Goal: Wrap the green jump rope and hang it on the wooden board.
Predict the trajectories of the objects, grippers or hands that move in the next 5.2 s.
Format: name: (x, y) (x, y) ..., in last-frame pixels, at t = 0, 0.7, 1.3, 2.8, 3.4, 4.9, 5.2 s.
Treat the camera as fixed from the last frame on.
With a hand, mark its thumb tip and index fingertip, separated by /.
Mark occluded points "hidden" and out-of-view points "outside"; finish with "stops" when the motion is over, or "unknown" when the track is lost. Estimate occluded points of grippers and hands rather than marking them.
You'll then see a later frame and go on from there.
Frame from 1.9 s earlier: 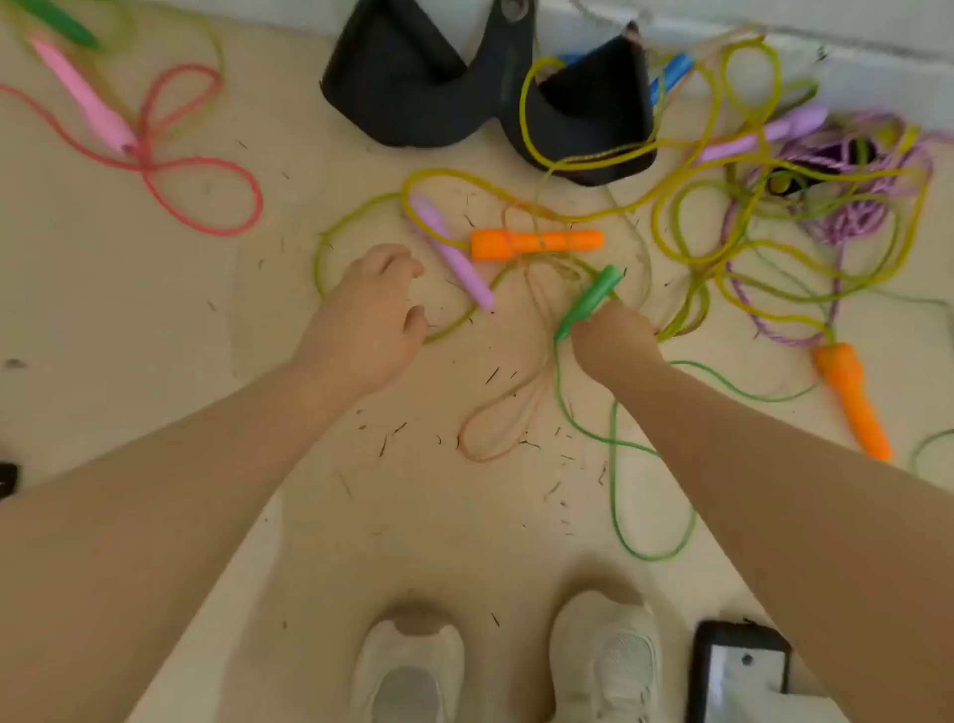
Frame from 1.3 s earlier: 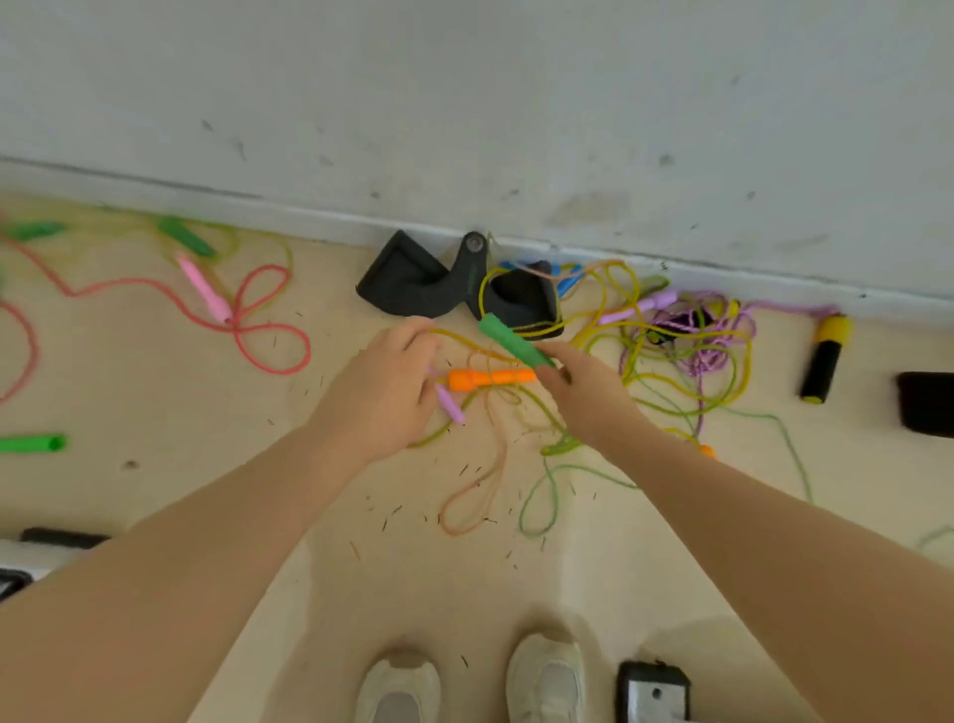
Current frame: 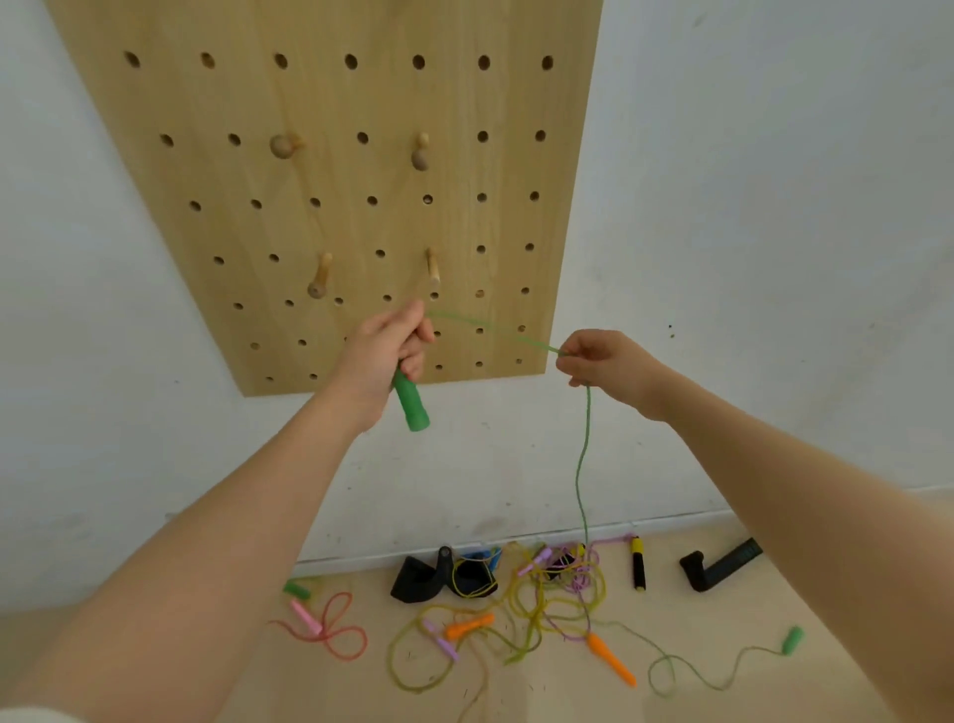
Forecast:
green jump rope: (484, 325) (345, 397) (594, 374) (339, 362) (329, 347) (156, 352) (150, 393)
left hand: (423, 304)/(427, 341) (327, 305)/(338, 267) (608, 326)/(613, 385) (337, 327)/(354, 354) (324, 309)/(327, 333) (75, 280)/(106, 242) (92, 314)/(109, 280)
right hand: (559, 362)/(563, 372) (589, 380)/(583, 401) (618, 321)/(612, 312) (353, 310)/(350, 295) (343, 334)/(325, 298) (241, 362)/(234, 387) (255, 455)/(285, 442)

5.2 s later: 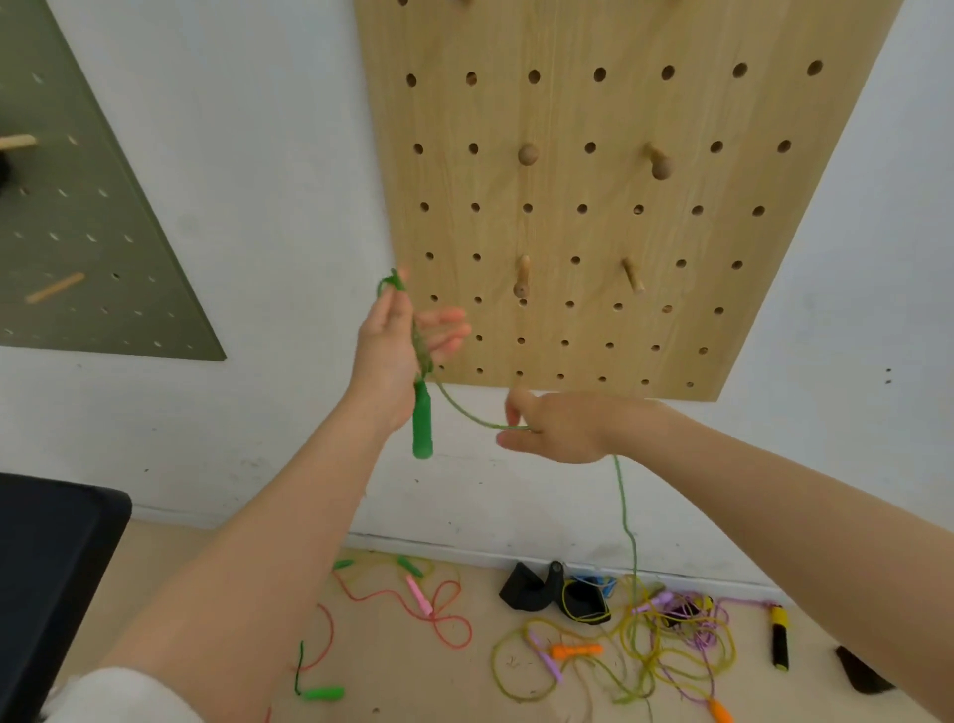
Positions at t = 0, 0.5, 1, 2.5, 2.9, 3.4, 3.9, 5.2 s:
green jump rope: (423, 365) (573, 374) (623, 354) (698, 367) (611, 410) (654, 353) (502, 388) (530, 327)
left hand: (400, 291)/(406, 264) (548, 322)/(579, 340) (594, 310)/(611, 339) (690, 301)/(729, 316) (579, 347)/(592, 356) (651, 294)/(701, 297) (494, 355)/(506, 350) (521, 277)/(576, 280)
right hand: (499, 435)/(514, 429) (596, 276)/(599, 271) (626, 348)/(638, 352) (690, 318)/(709, 347) (693, 428)/(674, 439) (637, 328)/(647, 372) (554, 346)/(555, 368) (535, 362)/(528, 383)

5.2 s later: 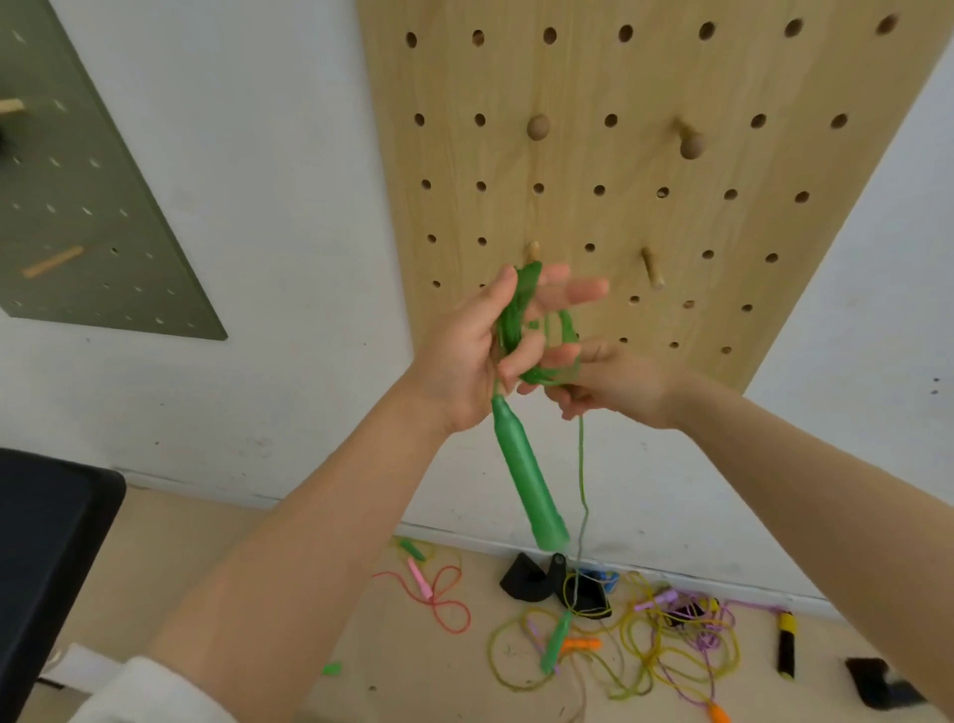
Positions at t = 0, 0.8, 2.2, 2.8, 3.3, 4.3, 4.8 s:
green jump rope: (525, 331) (636, 351) (587, 407) (604, 408) (630, 397) (485, 394) (438, 383)
left hand: (514, 275)/(578, 280) (647, 285)/(717, 296) (594, 336)/(616, 379) (614, 328)/(611, 381) (591, 355)/(610, 358) (471, 346)/(498, 347) (430, 328)/(454, 338)
right hand: (531, 368)/(523, 391) (631, 357)/(625, 370) (608, 398)/(590, 362) (594, 381)/(582, 372) (632, 367)/(624, 385) (499, 393)/(487, 383) (418, 353)/(414, 342)

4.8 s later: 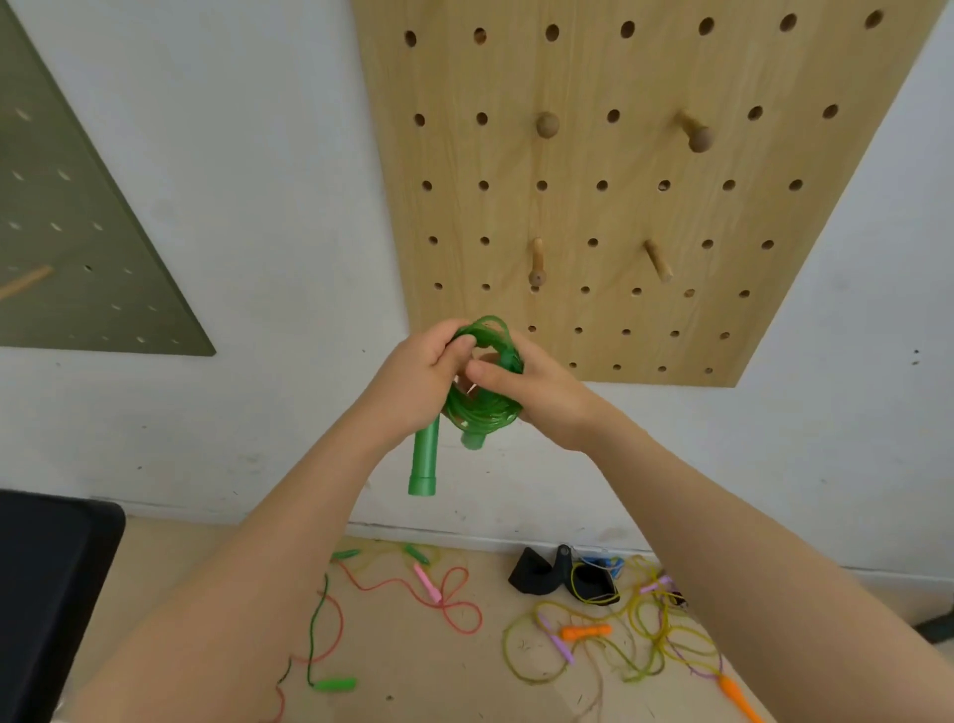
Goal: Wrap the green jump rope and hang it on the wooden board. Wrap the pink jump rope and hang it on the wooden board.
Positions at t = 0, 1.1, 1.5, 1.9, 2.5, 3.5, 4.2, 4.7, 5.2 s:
green jump rope: (481, 388) (708, 187) (683, 152) (673, 152) (681, 144) stops
pink jump rope: (440, 601) (440, 601) (440, 601) (440, 601) (440, 601) (440, 601) (442, 620) (445, 528) (412, 393)
left hand: (466, 333)/(491, 341) (686, 154)/(700, 136) (670, 123)/(682, 110) (664, 131)/(659, 110) (562, 327)/(561, 311) (432, 611)/(432, 604) (445, 627)/(438, 600) (436, 524)/(444, 534) (347, 434)/(367, 418)
right hand: (460, 359)/(452, 348) (733, 151)/(742, 132) (712, 119)/(716, 107) (700, 135)/(709, 115) (626, 324)/(629, 341) (465, 594)/(455, 581) (448, 628)/(453, 631) (485, 536)/(493, 532) (519, 428)/(539, 446)

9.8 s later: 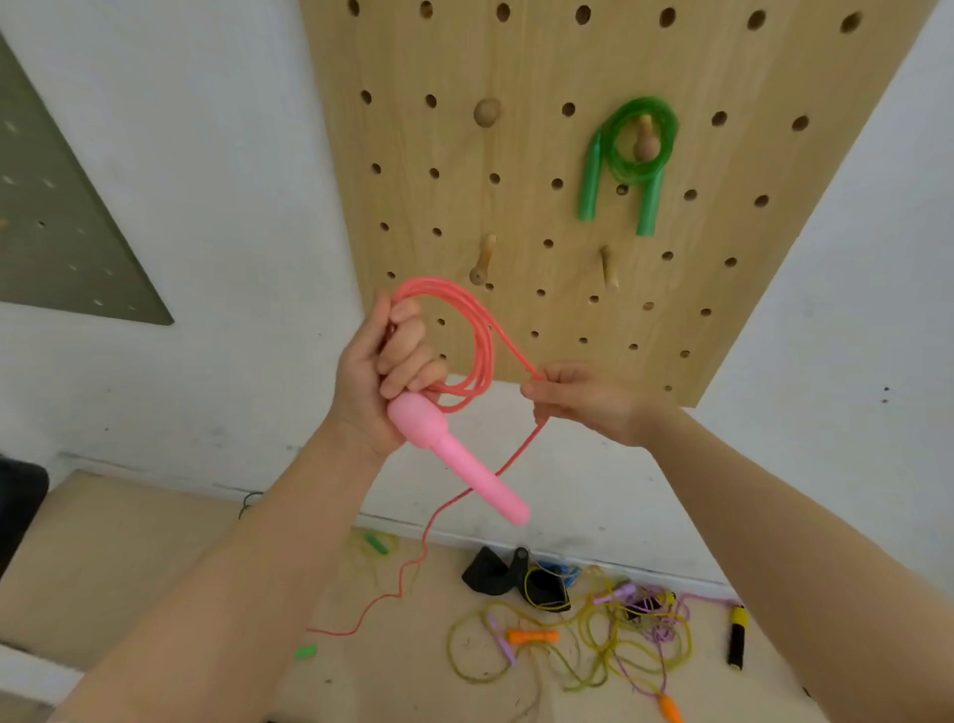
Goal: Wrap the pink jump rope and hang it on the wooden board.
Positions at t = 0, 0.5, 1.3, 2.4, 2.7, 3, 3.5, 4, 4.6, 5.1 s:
pink jump rope: (443, 350) (458, 390) (423, 387) (479, 389) (393, 359) (486, 423) (506, 433) (427, 419) (221, 357) (303, 443)
left hand: (413, 289)/(431, 319) (450, 321)/(467, 336) (385, 326)/(414, 350) (436, 348)/(454, 354) (359, 317)/(364, 311) (498, 374)/(509, 369) (509, 400)/(518, 419) (377, 381)/(375, 407) (153, 317)/(212, 305) (335, 417)/(354, 421)
right hand: (518, 399)/(535, 406) (577, 463)/(602, 478) (431, 349)/(423, 308) (494, 328)/(496, 375) (602, 432)/(614, 456) (550, 478)/(549, 477) (521, 359)/(541, 348) (411, 381)/(404, 385) (403, 422)/(415, 457) (311, 472)/(318, 473)

